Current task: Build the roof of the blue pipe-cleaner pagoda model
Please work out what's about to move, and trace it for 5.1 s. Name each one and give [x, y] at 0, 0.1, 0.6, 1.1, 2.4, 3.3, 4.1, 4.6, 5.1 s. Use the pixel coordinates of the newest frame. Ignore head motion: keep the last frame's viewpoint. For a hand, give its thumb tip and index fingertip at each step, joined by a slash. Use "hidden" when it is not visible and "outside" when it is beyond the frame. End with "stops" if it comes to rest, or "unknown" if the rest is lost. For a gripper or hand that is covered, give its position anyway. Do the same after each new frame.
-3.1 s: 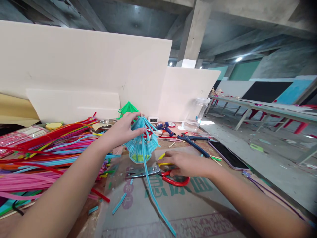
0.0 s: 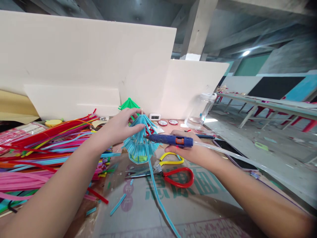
blue hot glue gun: [172, 140] [172, 140] [172, 140] [172, 139] [167, 124] stops
right hand: [164, 149]/[169, 145] [163, 149]/[169, 144] [163, 149]/[170, 144] [163, 148]/[170, 145] [171, 131]/[175, 130] [143, 149]/[147, 155] [146, 150]/[147, 150] [151, 146]/[145, 142] [156, 143]/[154, 140]

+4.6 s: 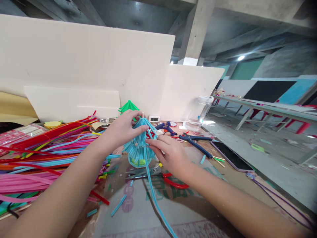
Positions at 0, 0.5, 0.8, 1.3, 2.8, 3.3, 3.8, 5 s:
blue pipe-cleaner pagoda: [141, 144] [141, 144] [141, 144] [141, 144] [144, 144] [144, 144] [144, 145] [148, 146]
red and yellow scissors: [162, 173] [162, 173] [162, 173] [162, 173] [164, 172] [164, 174] [219, 151] [176, 129]
left hand: [149, 126]/[144, 118] [148, 130]/[145, 118] [147, 130]/[145, 118] [148, 130]/[145, 119] [144, 118]/[145, 116] [146, 118]/[144, 118] [148, 130]/[146, 119] [150, 134]/[150, 119]
right hand: [152, 147]/[146, 143] [157, 145]/[154, 142] [154, 144]/[154, 145] [153, 147]/[146, 140] [174, 168]/[170, 159] [178, 176]/[160, 170] [212, 149]/[206, 140] [170, 134]/[173, 124]

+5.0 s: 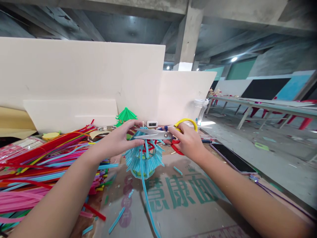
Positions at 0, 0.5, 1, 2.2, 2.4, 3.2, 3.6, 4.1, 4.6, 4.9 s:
blue pipe-cleaner pagoda: [144, 154] [142, 153] [144, 154] [145, 155] [147, 155] [151, 158] [151, 158] [150, 158] [149, 156] [146, 155]
red and yellow scissors: [170, 136] [179, 126] [170, 157] [171, 159] stops
small metal snips: hidden hidden hidden [179, 125] [166, 131] [164, 142] [164, 142] [163, 142] [169, 136] [165, 138]
left hand: [144, 141]/[144, 126] [143, 139]/[141, 126] [144, 140]/[142, 127] [145, 139]/[145, 128] [148, 142]/[149, 129] [153, 147]/[155, 133] [153, 147]/[156, 134] [153, 147]/[156, 133] [150, 142]/[151, 131] [147, 137]/[147, 126]
right hand: [166, 140]/[169, 129] [173, 133]/[174, 126] [171, 152]/[167, 150] [176, 130]/[175, 130] [170, 136]/[165, 127] [165, 147]/[163, 139] [165, 146]/[162, 140] [165, 148]/[162, 139] [167, 142]/[166, 137] [166, 144]/[163, 137]

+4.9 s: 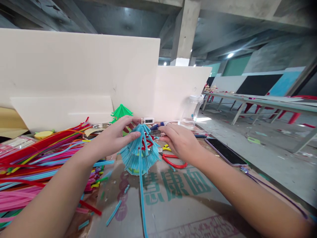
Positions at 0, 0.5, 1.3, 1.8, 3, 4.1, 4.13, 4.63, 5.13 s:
blue pipe-cleaner pagoda: [140, 151] [137, 151] [131, 149] [131, 149] [135, 150] [136, 150] [135, 150] [135, 149] [138, 151]
small metal snips: [159, 134] [165, 129] hidden hidden hidden hidden hidden hidden hidden
left hand: [141, 132]/[141, 122] [138, 127]/[135, 124] [136, 125]/[130, 124] [136, 126]/[132, 124] [140, 129]/[137, 125] [140, 130]/[137, 125] [140, 130]/[137, 125] [136, 125]/[134, 122] [151, 135]/[149, 132]
right hand: [160, 139]/[157, 132] [165, 131]/[161, 126] [144, 157]/[146, 148] [145, 155]/[141, 146] [143, 152]/[145, 153] [148, 143]/[152, 160] [149, 141]/[153, 160] [155, 134]/[158, 140] [163, 129]/[150, 134]

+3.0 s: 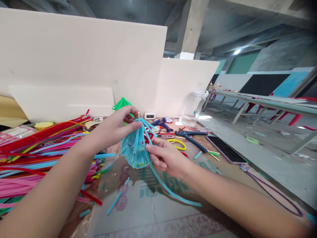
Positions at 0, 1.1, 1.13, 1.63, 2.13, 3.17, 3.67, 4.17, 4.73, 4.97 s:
left hand: [143, 123]/[140, 118] [143, 124]/[140, 118] [143, 123]/[139, 118] [139, 119]/[136, 115] [155, 129]/[152, 126] [159, 137]/[156, 140] unknown
right hand: [146, 145]/[147, 147] [151, 137]/[154, 154] [151, 135]/[155, 154] [158, 128]/[160, 135] [168, 123]/[154, 128] [156, 136]/[160, 135] [179, 108]/[178, 117] [169, 118]/[168, 123] [153, 137]/[155, 140] [158, 132]/[156, 133]

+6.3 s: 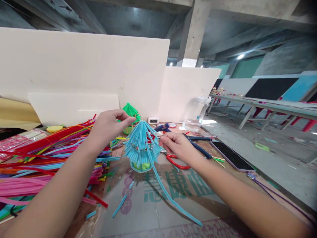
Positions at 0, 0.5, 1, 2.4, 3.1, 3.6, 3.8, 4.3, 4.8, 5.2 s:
left hand: [134, 118]/[130, 124] [135, 117]/[132, 123] [147, 134]/[146, 121] [149, 135]/[146, 123] [147, 134]/[145, 120] [150, 134]/[146, 123] [149, 133]/[145, 121] [158, 135]/[156, 133] [147, 130]/[147, 135] [115, 106]/[111, 120]
right hand: [159, 137]/[161, 147] [161, 136]/[162, 145] [153, 145]/[155, 152] [154, 142]/[156, 153] [176, 122]/[175, 125] [170, 129]/[175, 137] [173, 126]/[176, 141] [177, 125]/[155, 133] [167, 134]/[153, 137] [164, 131]/[163, 141]

